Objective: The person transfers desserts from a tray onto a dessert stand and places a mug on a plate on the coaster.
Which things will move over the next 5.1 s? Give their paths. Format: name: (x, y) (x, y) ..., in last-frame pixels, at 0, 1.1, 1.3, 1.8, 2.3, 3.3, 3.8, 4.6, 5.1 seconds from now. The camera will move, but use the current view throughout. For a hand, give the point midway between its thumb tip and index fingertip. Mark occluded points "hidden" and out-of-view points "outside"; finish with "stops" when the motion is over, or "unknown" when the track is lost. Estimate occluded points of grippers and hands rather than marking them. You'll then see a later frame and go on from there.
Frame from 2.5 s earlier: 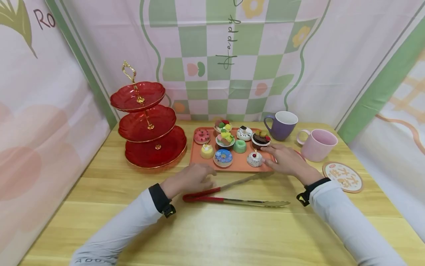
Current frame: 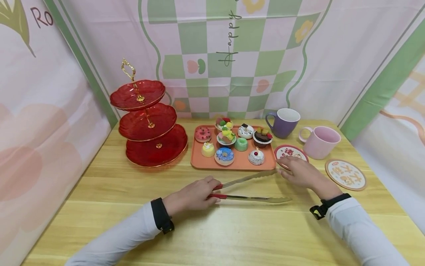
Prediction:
metal tongs with red handle: (238, 189) (227, 173) (222, 171) (212, 165) (201, 155) (206, 150) stops
left hand: (227, 195) (209, 187) (205, 185) (196, 181) (189, 171) (195, 167) stops
right hand: (286, 167) (284, 159) (283, 158) (283, 162) stops

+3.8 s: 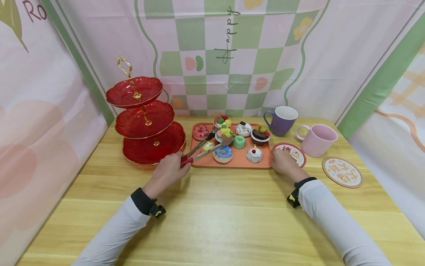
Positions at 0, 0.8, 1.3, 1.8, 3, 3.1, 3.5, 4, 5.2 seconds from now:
metal tongs with red handle: (205, 149) (204, 148) (203, 146) (192, 143) (162, 145) (160, 145) (154, 147) (155, 147) (150, 153)
cupcake with yellow-green fruit topping: (224, 135) (224, 134) (224, 130) (212, 127) (180, 124) (178, 124) (172, 128) stops
left hand: (193, 165) (192, 166) (191, 164) (181, 161) (152, 163) (150, 164) (144, 167) (145, 168) (142, 172)

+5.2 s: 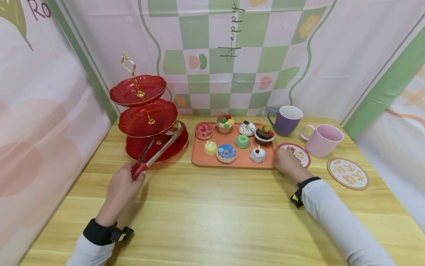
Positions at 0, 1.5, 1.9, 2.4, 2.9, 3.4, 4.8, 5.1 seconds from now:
metal tongs with red handle: (153, 152) (179, 150) (188, 146) (198, 141) (206, 138) (208, 138) stops
left hand: (145, 171) (170, 171) (178, 166) (188, 160) (197, 155) (200, 153) stops

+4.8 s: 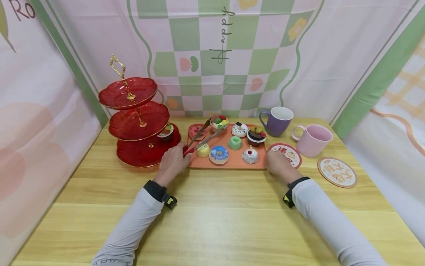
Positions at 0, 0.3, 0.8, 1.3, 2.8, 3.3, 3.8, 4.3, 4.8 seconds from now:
metal tongs with red handle: (202, 138) (202, 139) (198, 141) (190, 146) (157, 156) (148, 159) (139, 165) (130, 168) (122, 174)
tart with colorful mixed fruit: (219, 123) (219, 122) (217, 125) (210, 129) (179, 133) (171, 134) (162, 139) (154, 143) (147, 148)
left hand: (194, 154) (194, 154) (190, 156) (180, 162) (148, 175) (139, 178) (130, 183) (122, 189) (115, 194)

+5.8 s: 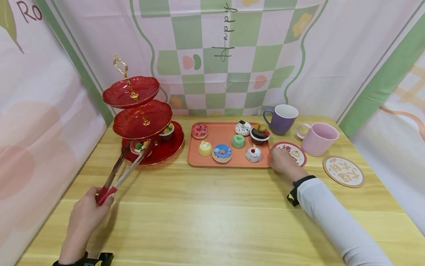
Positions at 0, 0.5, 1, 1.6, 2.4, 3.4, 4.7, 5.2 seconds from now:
metal tongs with red handle: (122, 172) (120, 173) (115, 179) (114, 183) (141, 173) (172, 158) (209, 146) (216, 145)
left hand: (113, 194) (111, 195) (104, 205) (104, 212) (130, 198) (160, 179) (194, 164) (202, 162)

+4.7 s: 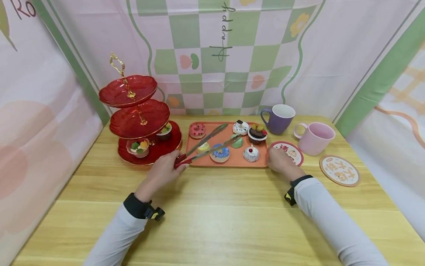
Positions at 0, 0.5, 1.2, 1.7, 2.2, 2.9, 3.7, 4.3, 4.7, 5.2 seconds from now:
metal tongs with red handle: (207, 146) (214, 144) (222, 142) (232, 143) (236, 144) (236, 144) (231, 141) (217, 139) (205, 141) (192, 146)
chocolate cupcake with fruit: (258, 133) (258, 133) (258, 133) (258, 133) (258, 133) (259, 133) (255, 129) (243, 125) (231, 126) (218, 129)
left hand: (191, 164) (200, 162) (209, 157) (218, 154) (224, 155) (224, 154) (218, 155) (205, 155) (193, 157) (179, 162)

